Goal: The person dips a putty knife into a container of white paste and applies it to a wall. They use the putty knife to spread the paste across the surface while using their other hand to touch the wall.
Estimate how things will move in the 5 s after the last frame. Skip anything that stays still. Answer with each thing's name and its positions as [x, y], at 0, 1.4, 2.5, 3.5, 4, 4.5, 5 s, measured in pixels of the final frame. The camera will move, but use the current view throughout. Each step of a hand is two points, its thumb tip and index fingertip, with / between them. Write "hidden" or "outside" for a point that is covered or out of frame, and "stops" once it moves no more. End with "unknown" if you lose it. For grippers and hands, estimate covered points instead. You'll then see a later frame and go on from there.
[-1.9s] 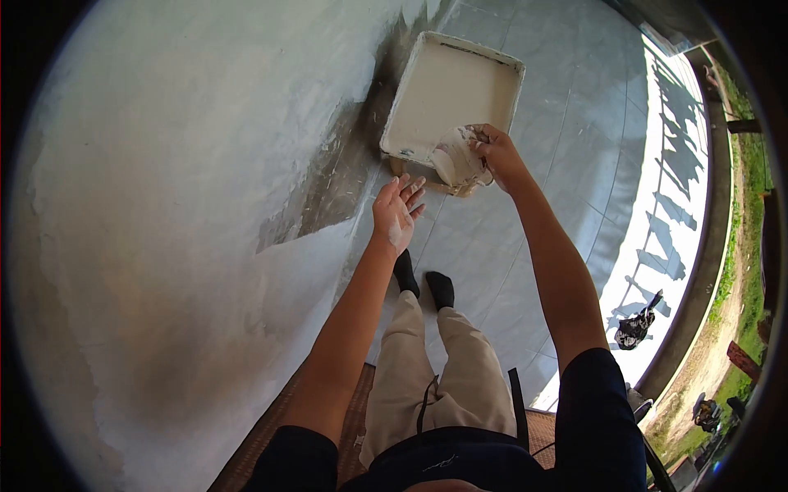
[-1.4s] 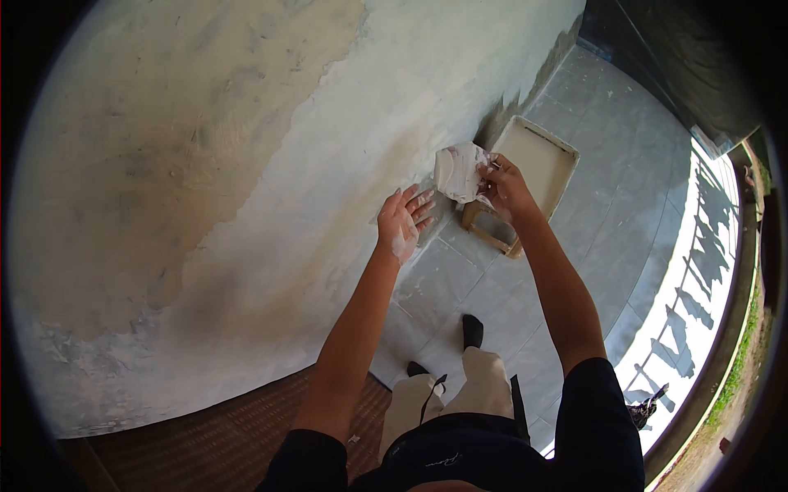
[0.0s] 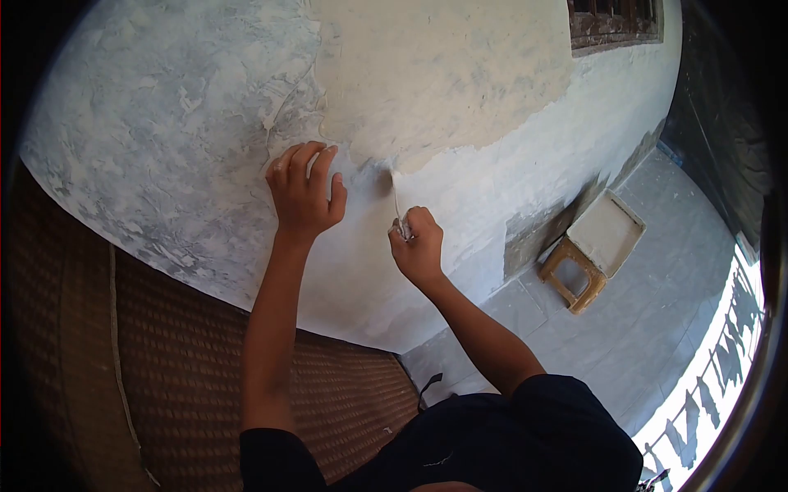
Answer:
paste-covered putty knife: [399, 207] [421, 175] [395, 163] [405, 167] [424, 143] [394, 174] [463, 151]
left hand: [334, 175]/[332, 153] [340, 159]/[336, 136] [344, 161]/[339, 139] unknown
right hand: [396, 230]/[406, 228] [432, 177]/[443, 160] [419, 163]/[412, 142] [431, 166]/[430, 143] [430, 158]/[432, 134] [421, 170]/[417, 146] [469, 154]/[477, 135]

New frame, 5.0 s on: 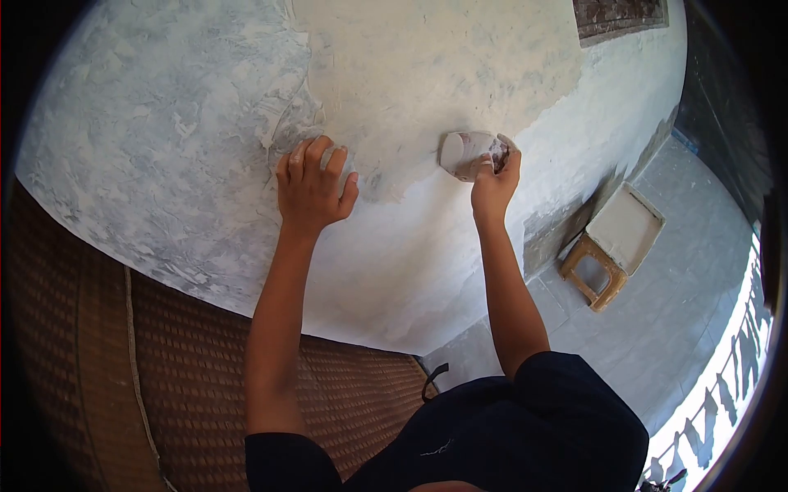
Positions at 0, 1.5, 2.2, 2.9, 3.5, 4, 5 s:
paste-covered putty knife: [473, 155] [403, 171] [460, 149] [472, 155] [448, 160] [469, 166] [482, 165]
right hand: [478, 158]/[486, 137] [429, 169]/[430, 144] [469, 153]/[478, 133] [480, 157]/[488, 136] [467, 163]/[471, 141] [480, 171]/[485, 149] [495, 167]/[502, 158]

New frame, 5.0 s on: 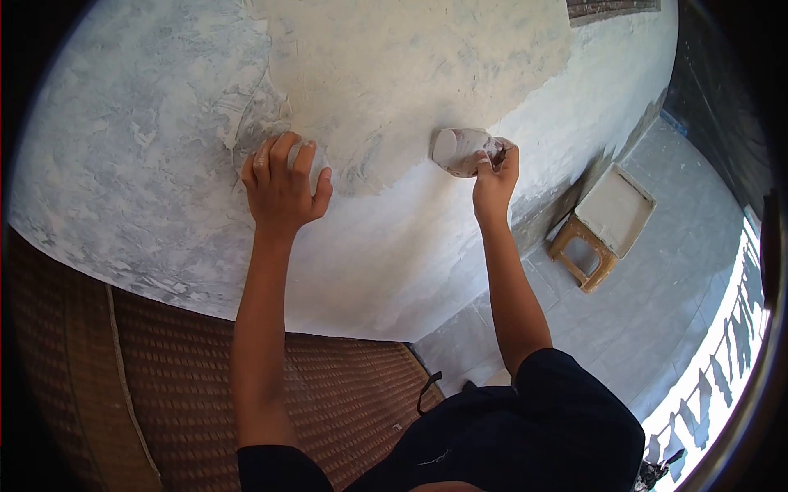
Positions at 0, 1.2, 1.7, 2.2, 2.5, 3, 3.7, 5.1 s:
paste-covered putty knife: [465, 151] [329, 211] [332, 278] [406, 218] [475, 204] [573, 203] [606, 241] [606, 252]
left hand: [320, 166]/[311, 143] [284, 171]/[264, 146] [283, 168]/[265, 144] [303, 174]/[292, 152] [431, 209]/[432, 190] [546, 215]/[550, 195] [585, 234]/[589, 215] [589, 234]/[587, 240]
right hand: [480, 153]/[487, 143] [312, 238]/[311, 236] [348, 291]/[343, 290] [429, 222]/[419, 204] [491, 210]/[488, 196] [583, 210]/[583, 200] [612, 250]/[613, 246] [605, 259]/[604, 259]

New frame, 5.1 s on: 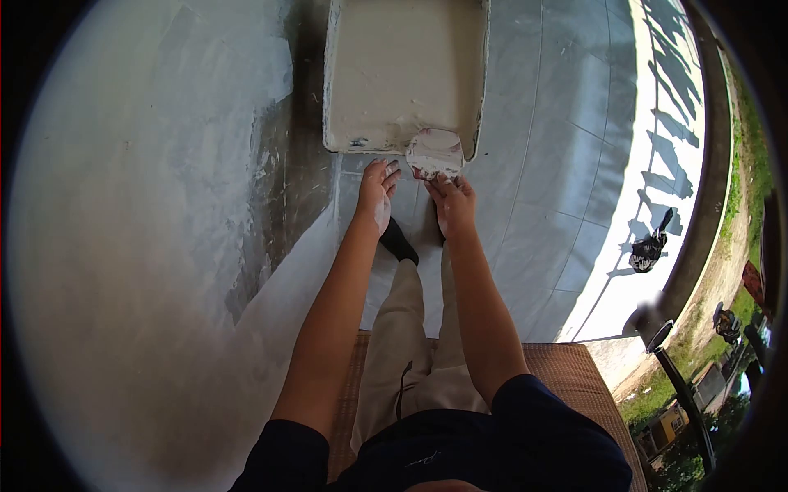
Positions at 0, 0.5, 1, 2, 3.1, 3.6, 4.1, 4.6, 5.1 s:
paste-covered putty knife: [435, 155] [435, 172] [429, 181] [427, 186] [471, 137] [450, 134] [430, 134] [401, 139] [364, 151]
left hand: [382, 160]/[387, 158] [382, 151]/[392, 152] [381, 155]/[393, 154] [358, 145]/[395, 149] [386, 160]/[409, 160] [377, 157]/[401, 155] [375, 159]/[401, 156] [347, 175]/[377, 165] [287, 212]/[319, 185]
right hand: [440, 174]/[439, 169] [439, 191]/[439, 188] [417, 210]/[425, 209] [408, 207]/[410, 206] [469, 133]/[479, 108] [463, 116]/[452, 98] [441, 115]/[428, 99] [416, 123]/[407, 104] [378, 128]/[364, 119]

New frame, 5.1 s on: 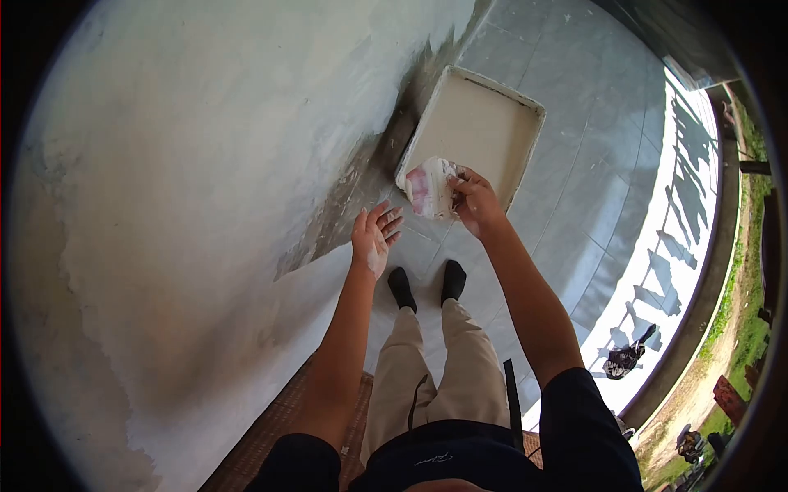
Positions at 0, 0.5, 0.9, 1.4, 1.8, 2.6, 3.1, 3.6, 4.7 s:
paste-covered putty knife: [435, 188] [343, 235] [249, 343] [193, 442] [185, 472] [160, 442] [193, 465] [160, 488] [131, 485]
left hand: [364, 208]/[390, 201] [275, 257]/[303, 235] [217, 351]/[238, 325] [183, 427]/[190, 400] [179, 461]/[178, 437] [168, 468]/[162, 455] outside outside outside
right hand: [449, 177]/[442, 169] [364, 226]/[355, 206] [271, 350]/[258, 319] [214, 455]/[184, 430] [203, 479]/[189, 471] [176, 449]/[174, 454] [208, 467]/[200, 473] [162, 485]/[155, 491] [133, 483]/[124, 486]

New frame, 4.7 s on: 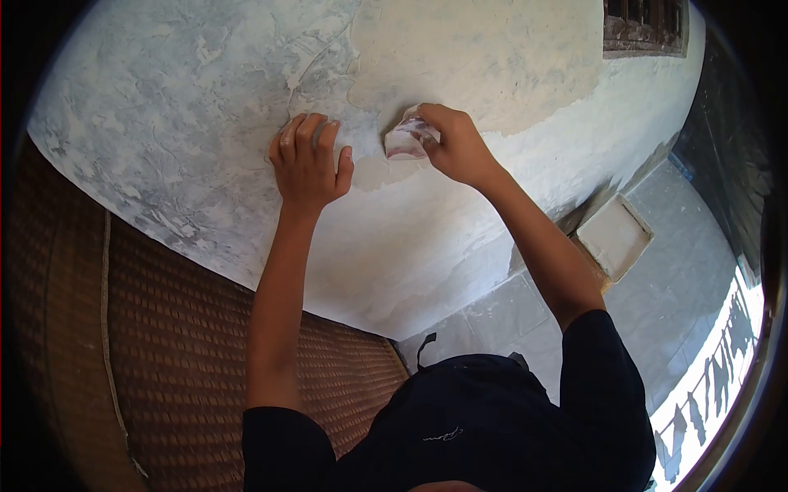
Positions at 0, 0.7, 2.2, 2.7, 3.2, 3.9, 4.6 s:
paste-covered putty knife: [410, 137] [413, 147] [426, 126] [454, 101] [454, 87] [454, 103] [411, 162]
right hand: [425, 139]/[415, 125] [428, 147]/[417, 130] [439, 131]/[436, 116] [462, 110]/[465, 95] [464, 95]/[465, 82] [466, 102]/[468, 91] [429, 162]/[417, 146]

